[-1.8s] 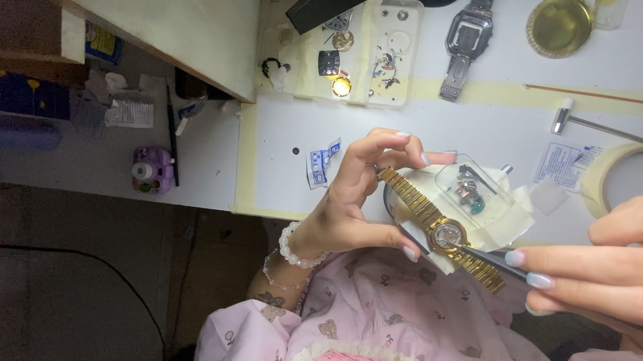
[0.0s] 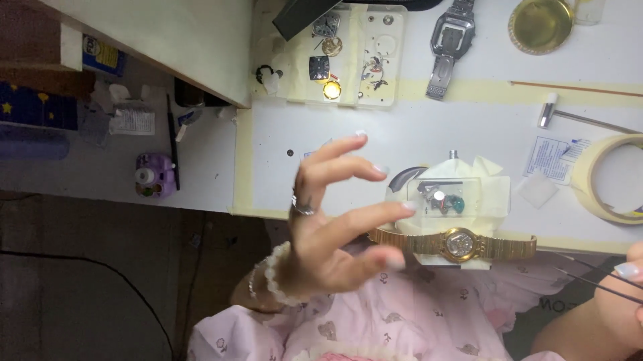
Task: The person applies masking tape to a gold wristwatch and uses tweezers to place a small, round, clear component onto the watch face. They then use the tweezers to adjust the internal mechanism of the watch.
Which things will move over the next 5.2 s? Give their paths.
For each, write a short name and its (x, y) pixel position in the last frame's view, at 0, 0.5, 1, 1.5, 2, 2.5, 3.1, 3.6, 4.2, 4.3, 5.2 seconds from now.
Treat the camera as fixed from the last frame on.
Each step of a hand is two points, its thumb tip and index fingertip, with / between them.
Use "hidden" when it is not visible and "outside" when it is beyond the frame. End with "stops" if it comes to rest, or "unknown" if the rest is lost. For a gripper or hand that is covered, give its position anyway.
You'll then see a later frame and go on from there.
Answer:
black tweezers: hidden hidden (607, 291) (590, 283) (587, 283) (585, 284) (582, 283) (565, 256) (488, 194) (473, 155) (473, 155)
left hand: (403, 260)/(408, 210) (426, 204)/(433, 197) (427, 195)/(428, 199) (428, 189)/(421, 189) (429, 170)/(437, 161) (416, 176)/(419, 177) (430, 175)/(434, 164) (440, 193)/(433, 169) (441, 193)/(438, 164) (438, 194)/(436, 171) (439, 182)/(441, 178)

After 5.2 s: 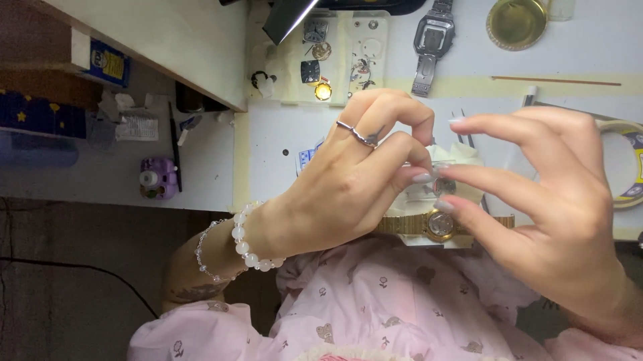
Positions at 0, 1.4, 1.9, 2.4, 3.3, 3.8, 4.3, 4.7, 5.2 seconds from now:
gold wristwatch: (440, 224) (440, 224) (440, 224) (440, 224) (440, 224) (440, 224) (440, 221) (454, 234) (455, 233)
left hand: (422, 169)/(422, 164) (416, 164)/(412, 162) (398, 168)/(396, 163) (404, 182)/(394, 179) (429, 209)/(422, 207) (415, 283)/(435, 208) (415, 246)/(387, 150) (438, 255)/(396, 172) (449, 270)/(433, 222)
right hand: (443, 202)/(442, 177) (429, 191)/(429, 186) (429, 183)/(420, 175) (457, 222)/(462, 208) (450, 204)/(445, 202) (483, 273)/(492, 259) (453, 271)/(470, 268) (458, 268)/(478, 267) (457, 270)/(478, 267)

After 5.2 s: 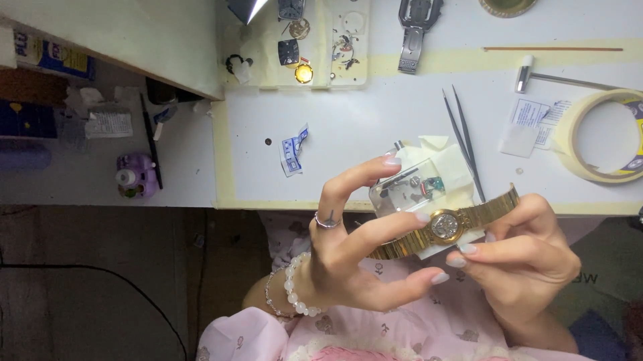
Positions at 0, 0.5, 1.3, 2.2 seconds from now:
left hand: (439, 266)/(419, 216) (437, 263)/(430, 230) (424, 252)/(429, 232) (423, 254)/(425, 227)

